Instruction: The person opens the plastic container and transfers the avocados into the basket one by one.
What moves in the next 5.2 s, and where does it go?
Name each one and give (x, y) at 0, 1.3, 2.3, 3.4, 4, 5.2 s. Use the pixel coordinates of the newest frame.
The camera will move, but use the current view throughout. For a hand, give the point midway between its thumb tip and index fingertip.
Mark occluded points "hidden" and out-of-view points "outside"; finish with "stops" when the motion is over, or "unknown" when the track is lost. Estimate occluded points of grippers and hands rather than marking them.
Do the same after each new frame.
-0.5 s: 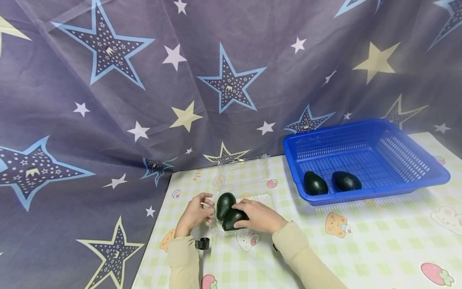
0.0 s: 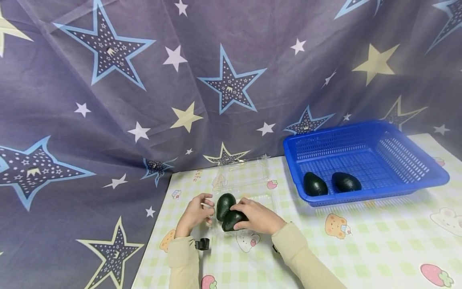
dark green avocado: (235, 220) (245, 207) (265, 189) (283, 175) (293, 167) (307, 162)
right hand: (226, 217) (235, 205) (255, 185) (274, 171) (285, 163) (301, 158)

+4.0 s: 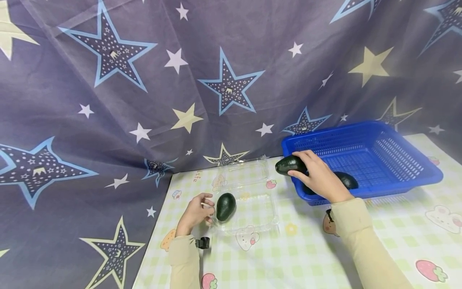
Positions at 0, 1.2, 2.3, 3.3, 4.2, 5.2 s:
dark green avocado: (291, 166) (305, 161) (307, 162) (334, 168) stops
right hand: (284, 162) (299, 158) (303, 161) (292, 163) (255, 172) (221, 200)

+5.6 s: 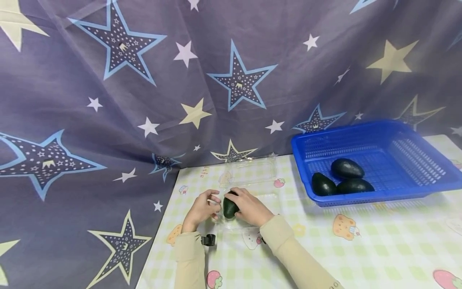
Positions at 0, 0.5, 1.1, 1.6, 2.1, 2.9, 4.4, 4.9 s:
dark green avocado: (231, 206) (231, 206) (232, 201) (238, 194) (252, 183) (278, 169) (310, 164) (316, 166)
right hand: (224, 204) (224, 205) (225, 199) (231, 193) (244, 183) (269, 170) (302, 163) (309, 164)

